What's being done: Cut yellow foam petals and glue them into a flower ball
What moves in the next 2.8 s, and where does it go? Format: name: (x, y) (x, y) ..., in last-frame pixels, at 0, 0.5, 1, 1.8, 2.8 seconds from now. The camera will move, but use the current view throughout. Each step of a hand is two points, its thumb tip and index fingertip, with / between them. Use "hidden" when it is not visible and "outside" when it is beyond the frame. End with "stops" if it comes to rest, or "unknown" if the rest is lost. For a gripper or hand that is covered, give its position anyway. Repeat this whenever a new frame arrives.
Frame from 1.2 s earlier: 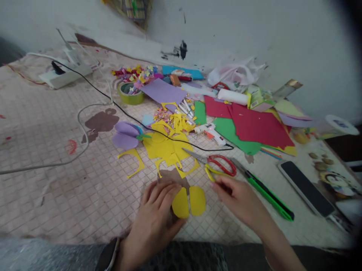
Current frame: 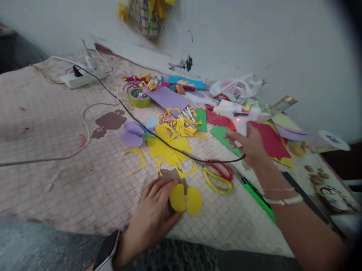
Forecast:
white hot glue gun with black cord: (240, 118) (250, 139) (255, 136) (265, 130) (256, 132)
left hand: (178, 208)/(180, 185) (179, 210)/(182, 185) (166, 172)/(168, 167) (250, 111)/(247, 122) (241, 132)/(240, 133)
right hand: (225, 132)/(231, 130) (241, 160)/(237, 162) unknown

